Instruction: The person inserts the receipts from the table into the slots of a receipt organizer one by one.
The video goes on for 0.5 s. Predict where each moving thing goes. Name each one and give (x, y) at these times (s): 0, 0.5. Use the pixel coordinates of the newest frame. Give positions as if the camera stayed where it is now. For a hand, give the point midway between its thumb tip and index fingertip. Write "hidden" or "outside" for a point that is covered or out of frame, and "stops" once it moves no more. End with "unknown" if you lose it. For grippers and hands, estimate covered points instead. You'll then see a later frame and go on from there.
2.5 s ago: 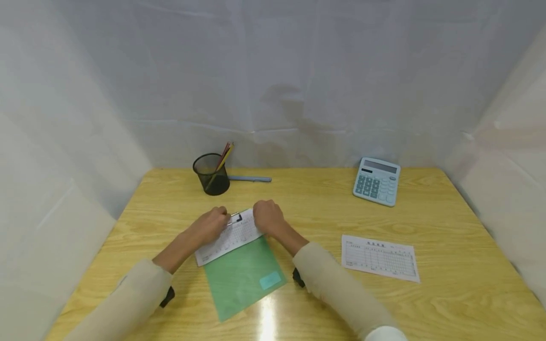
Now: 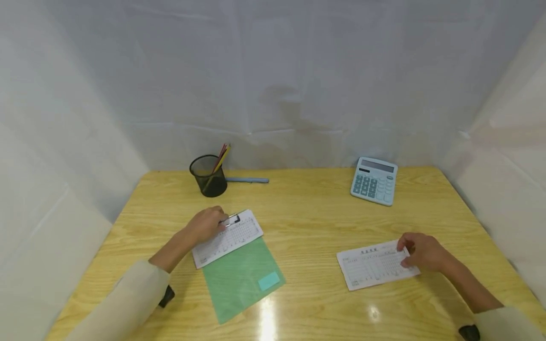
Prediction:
white printed paper receipt: (378, 264) (367, 252)
right hand: (390, 255) (378, 238)

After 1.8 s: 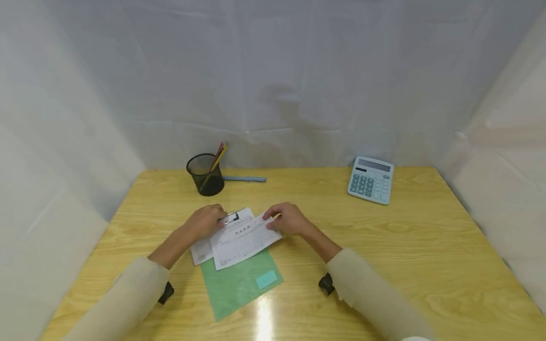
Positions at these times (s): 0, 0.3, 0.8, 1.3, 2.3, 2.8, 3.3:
white printed paper receipt: (245, 242) (234, 243) (227, 244) (226, 241) stops
right hand: (260, 221) (250, 224) (243, 222) (244, 223) (244, 220) stops

